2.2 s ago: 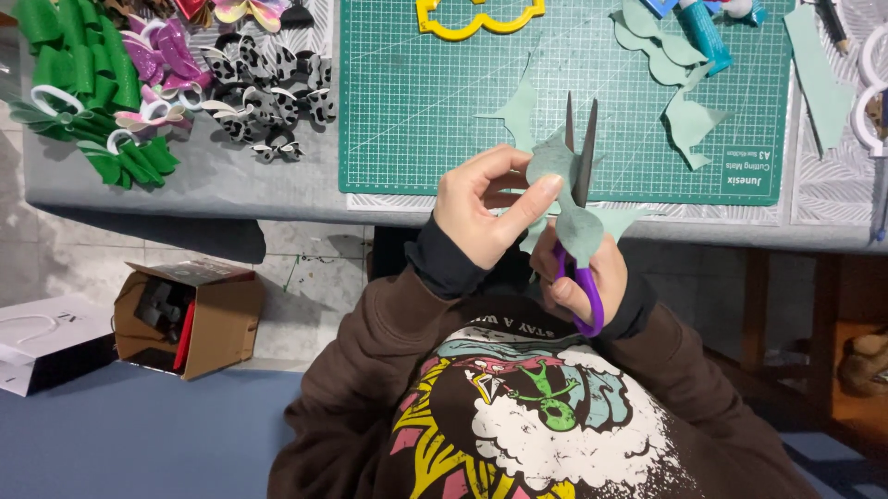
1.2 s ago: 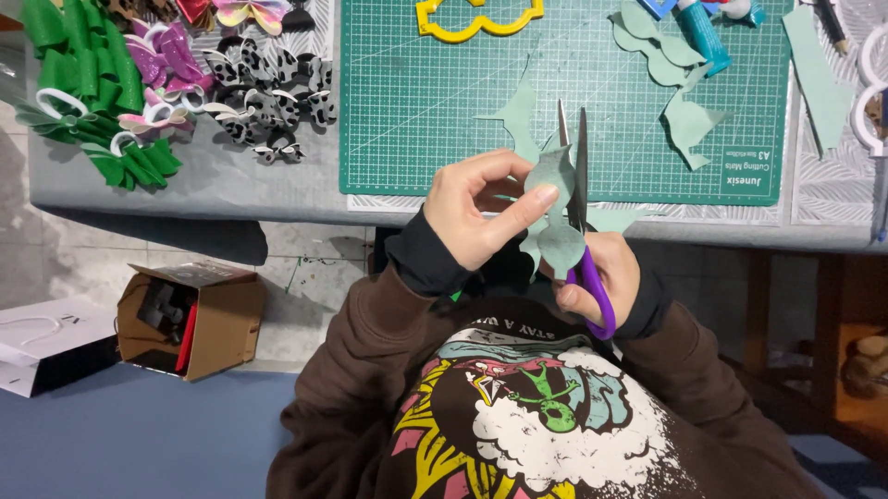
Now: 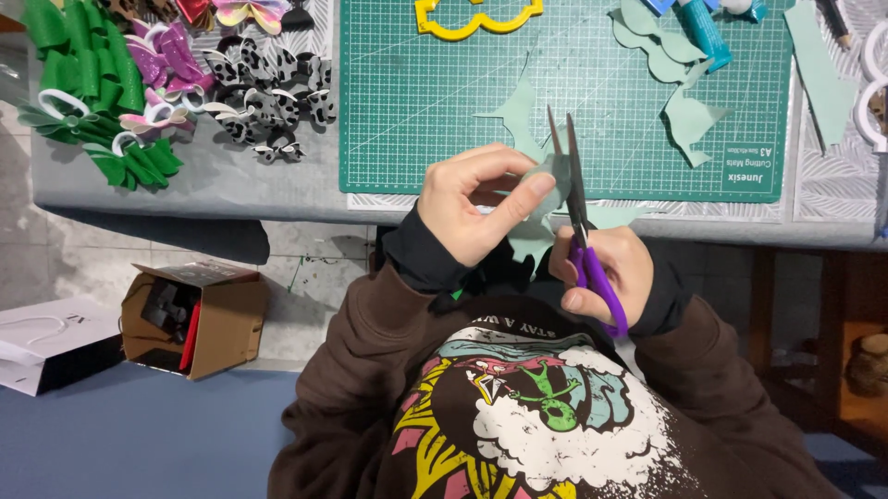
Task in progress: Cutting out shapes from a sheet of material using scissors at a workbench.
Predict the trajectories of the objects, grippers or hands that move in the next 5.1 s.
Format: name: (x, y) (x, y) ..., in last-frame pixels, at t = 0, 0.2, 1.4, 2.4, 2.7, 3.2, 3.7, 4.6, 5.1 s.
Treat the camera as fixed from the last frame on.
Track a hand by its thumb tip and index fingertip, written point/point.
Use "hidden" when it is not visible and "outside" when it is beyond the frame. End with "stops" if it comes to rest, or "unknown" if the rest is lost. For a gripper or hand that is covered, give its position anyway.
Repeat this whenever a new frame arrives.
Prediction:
purple-handled scissors: (581, 236) (579, 233) (587, 236) (568, 239) (550, 240) (506, 278) (677, 240) (766, 23) (742, 163)
large mint green sheet: (544, 211) (544, 212) (553, 219) (555, 192) (554, 186) stops
mint green bow-shaped cutout: (548, 194) (552, 191) (544, 219) (550, 243) (535, 244) (466, 271) (546, 224) (688, 49) (668, 33)
curved mint green scrap: (690, 118) (690, 118) (690, 118) (690, 118) (690, 118) (690, 118) (690, 118) (690, 118) (728, 140)
left hand: (544, 185)/(541, 182) (548, 186)/(543, 183) (548, 205)/(544, 199) (544, 197)/(541, 196) (526, 199)/(525, 201) (440, 242)/(441, 237) (521, 209)/(517, 194) (510, 276)/(515, 273) (527, 263)/(532, 251)
right hand: (559, 301)/(577, 284) (561, 301)/(569, 274) (579, 310)/(601, 275) (549, 305)/(540, 275) (529, 304)/(526, 279) (490, 341)/(516, 318) (602, 268)/(626, 267) (713, 29)/(739, 8) (698, 183)/(736, 163)

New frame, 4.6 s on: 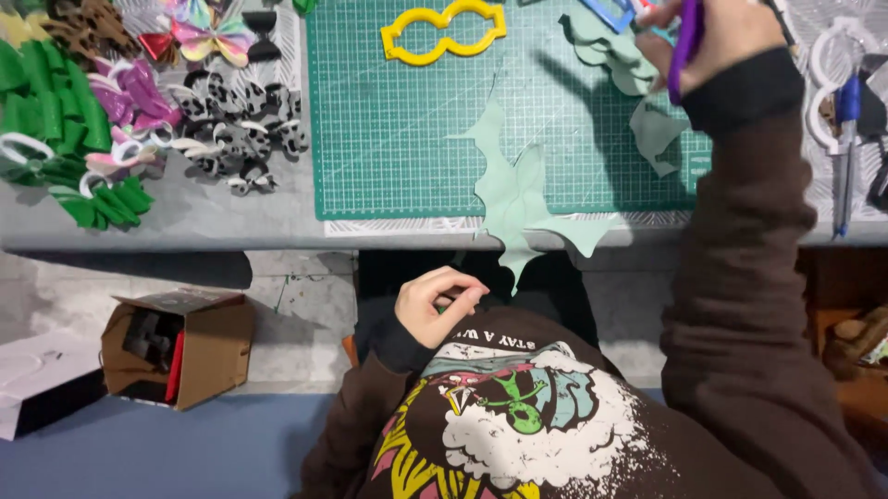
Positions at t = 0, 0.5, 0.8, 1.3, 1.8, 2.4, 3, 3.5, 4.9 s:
purple-handled scissors: (685, 35) (682, 165) (677, 206) (628, 216) (628, 206) (586, 245) (619, 209) (571, 185) (512, 251)
large mint green sheet: (516, 198) (512, 195) (513, 196) (505, 204) (495, 208) (488, 225) (497, 238) (459, 222) (438, 209)
mint green bow-shaped cutout: (624, 58) (603, 44) stops
curved mint green scrap: (656, 132) (660, 149) (658, 169) stops
left hand: (475, 291)/(481, 288) (494, 276)/(498, 263) (513, 267)/(514, 267) (511, 265)/(511, 271) (501, 266)/(498, 271) (504, 271)/(522, 256) (493, 268)/(502, 240) (495, 244)/(493, 244) (479, 212)/(484, 209)
right hand: (638, 42)/(660, 22) (645, 186)/(677, 165) (621, 228)/(653, 213) (576, 248)/(596, 239) (574, 232)/(597, 226) (536, 279)/(563, 264) (576, 248)/(593, 220) (558, 228)/(564, 195) (486, 305)/(504, 289)

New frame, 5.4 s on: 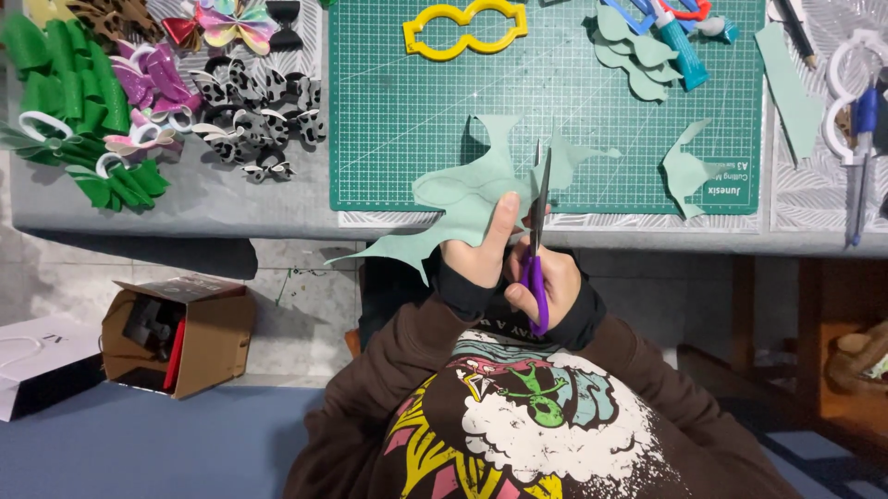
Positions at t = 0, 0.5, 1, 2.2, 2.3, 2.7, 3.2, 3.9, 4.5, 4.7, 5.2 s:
purple-handled scissors: (536, 240) (537, 240) (539, 238) (550, 223) (553, 219) (605, 186) (551, 191) (592, 186) (565, 257) (534, 269) (531, 247)
large mint green sheet: (469, 194) (468, 194) (471, 191) (480, 166) (480, 166) (488, 179) (384, 174) (470, 162) (465, 147) (470, 145) (480, 150)
small pointed mint green scrap: hidden (564, 156) (564, 156) (564, 156) (564, 156) (564, 156) (516, 161) (606, 134) stops
left hand: (510, 203)/(520, 200) (511, 202)/(532, 202) (512, 202)/(522, 196) (522, 190)/(513, 170) (522, 188)/(497, 155) (516, 220)/(504, 180) (424, 190)/(437, 189) (493, 212)/(488, 225) (492, 200)/(471, 215) (499, 198)/(468, 215) (507, 210)/(489, 211)
right hand: (505, 289)/(522, 280) (504, 285)/(522, 280) (506, 284)/(524, 281) (524, 263)/(541, 267) (525, 260)/(541, 264) (560, 213)/(560, 210) (524, 218)/(532, 171) (533, 222)/(545, 212) (547, 306)/(552, 290) (520, 329)/(533, 306) (508, 303)/(526, 281)

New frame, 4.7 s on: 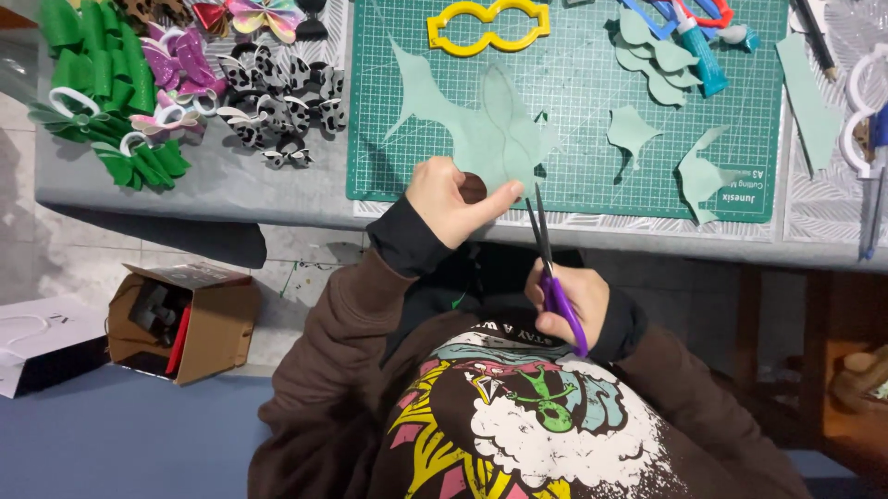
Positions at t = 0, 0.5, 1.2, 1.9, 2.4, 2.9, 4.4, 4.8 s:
purple-handled scissors: (547, 266) (546, 244) (546, 243) (551, 238) (553, 239) (553, 243) stops
large mint green sheet: (490, 139) (501, 144) (500, 144) (502, 154) (500, 158) (500, 158) (508, 168) (509, 168)
left hand: (517, 193)/(483, 209) (526, 204)/(506, 206) (526, 208)/(496, 217) (537, 204)/(518, 217) (538, 210)/(516, 229) (536, 208)/(520, 217) (536, 218)/(496, 234) (535, 215)/(525, 208)
right hand: (531, 326)/(543, 304) (521, 298)/(538, 279) (521, 298)/(539, 277) (526, 297)/(533, 279) (530, 300)/(526, 283) (528, 295)/(535, 287) (539, 299)/(547, 286) (541, 302)/(549, 293)

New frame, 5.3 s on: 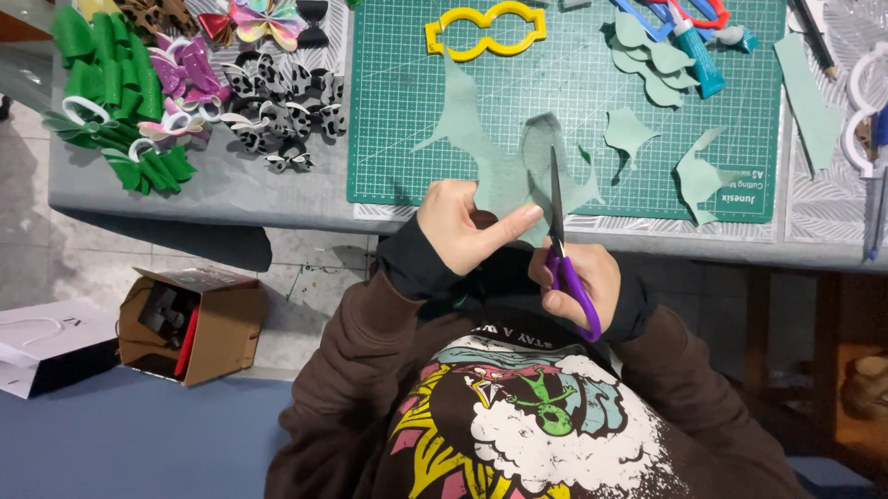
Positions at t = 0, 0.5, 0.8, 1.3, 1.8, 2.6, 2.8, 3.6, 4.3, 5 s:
large mint green sheet: (511, 176) (514, 177) (515, 181) (515, 181) (520, 188) (522, 188) (523, 188) stops
left hand: (533, 217)/(504, 222) (533, 214)/(519, 208) (534, 220)/(517, 215) (532, 222)/(515, 219) (530, 210)/(487, 218) (537, 203)/(512, 215) (541, 201)/(525, 205) (551, 193)/(542, 183) (545, 192)/(541, 188) (549, 202)/(544, 191)
right hand: (543, 300)/(555, 286) (549, 307)/(564, 291) (549, 305)/(559, 284) (552, 308)/(574, 289) (553, 306)/(575, 290) (528, 292)/(538, 276) (528, 288)/(540, 280) (544, 286)/(537, 275) (550, 284)/(539, 274) (559, 288)/(547, 279)

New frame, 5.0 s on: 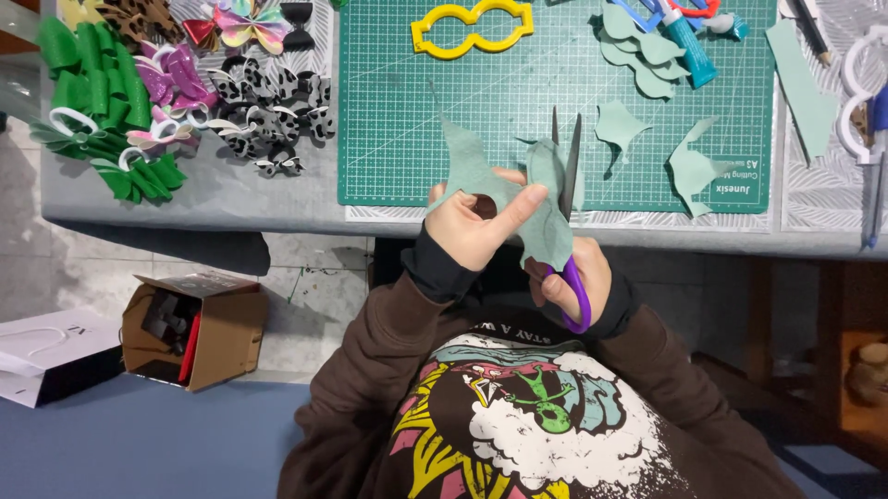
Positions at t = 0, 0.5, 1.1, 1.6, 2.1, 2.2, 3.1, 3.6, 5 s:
purple-handled scissors: (563, 233) (564, 229) (560, 230) (557, 230) (562, 235) (562, 236) (564, 232) (562, 230) (609, 174)
large mint green sheet: (518, 191) (514, 194) (507, 192) (498, 196) (493, 197) (493, 195) (493, 197) (506, 206) (475, 219)
left hand: (538, 200)/(534, 189) (538, 194)/(526, 184) (532, 194)/(523, 184) (532, 199)/(523, 192) (528, 201)/(520, 197) (526, 191)/(522, 187) (524, 199)/(518, 193) (534, 200)/(536, 195) (503, 235)/(472, 154)
right hand: (551, 287)/(541, 278) (546, 282)/(539, 273) (545, 284)/(556, 280) (541, 289)/(544, 271) (544, 297)/(565, 283) (543, 297)/(563, 283) (544, 294)/(567, 278) (538, 291)/(559, 278) (549, 207)/(587, 201)

